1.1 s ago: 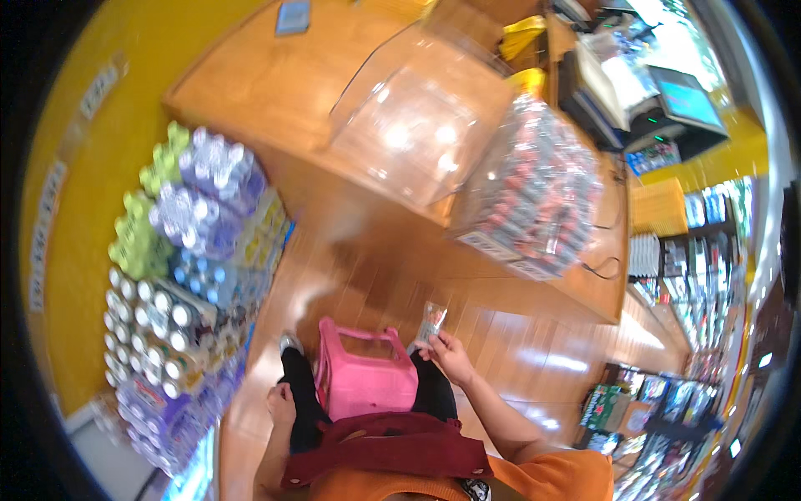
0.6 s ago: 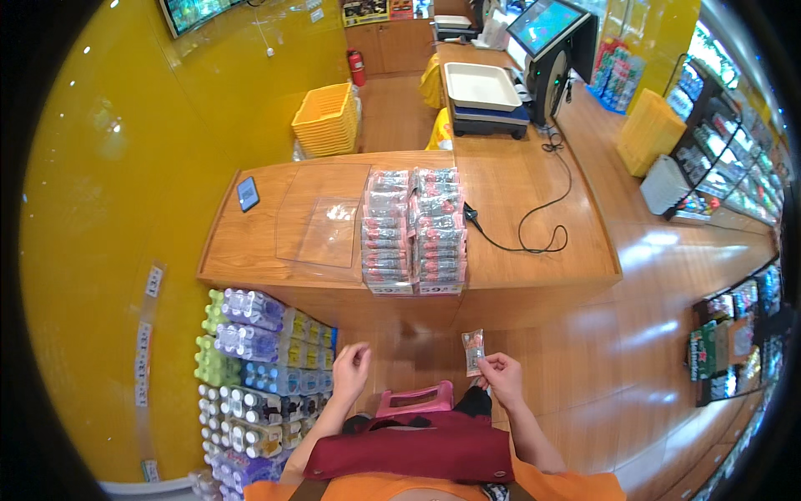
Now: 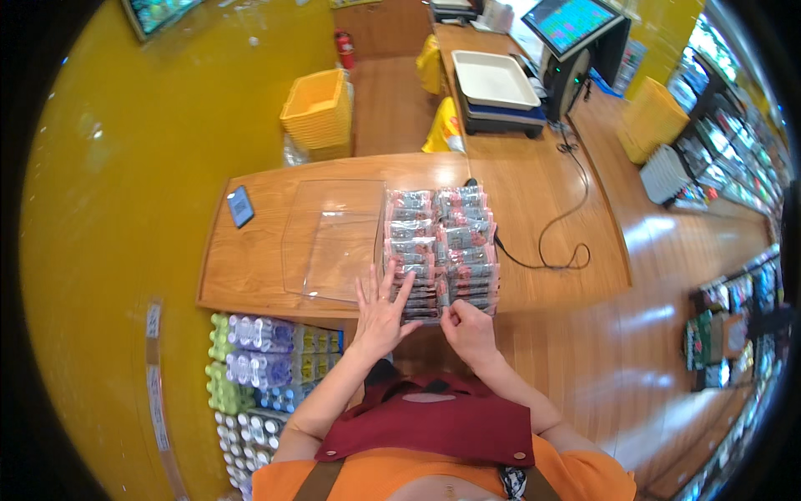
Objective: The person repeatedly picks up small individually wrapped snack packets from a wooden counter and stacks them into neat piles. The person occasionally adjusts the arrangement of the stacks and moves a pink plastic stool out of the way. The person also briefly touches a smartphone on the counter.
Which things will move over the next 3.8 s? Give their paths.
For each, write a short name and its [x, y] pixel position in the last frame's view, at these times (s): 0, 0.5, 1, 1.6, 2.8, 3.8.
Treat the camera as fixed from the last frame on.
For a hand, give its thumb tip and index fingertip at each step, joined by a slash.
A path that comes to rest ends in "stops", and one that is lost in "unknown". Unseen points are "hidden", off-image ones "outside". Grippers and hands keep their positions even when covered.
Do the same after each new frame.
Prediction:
smartphone showing a QR code: [240, 205] [240, 205] [240, 205] [240, 205] [240, 205] [252, 242]
left hand: [416, 319]/[412, 269] [417, 319]/[430, 264] [414, 320]/[428, 263] [438, 283]/[420, 223] [243, 255]/[246, 262] [281, 271]/[249, 259]
right hand: [445, 306]/[453, 313] [453, 310]/[458, 319] [439, 302]/[445, 304] [469, 268]/[476, 253] [506, 257]/[532, 232] [450, 208]/[482, 185]

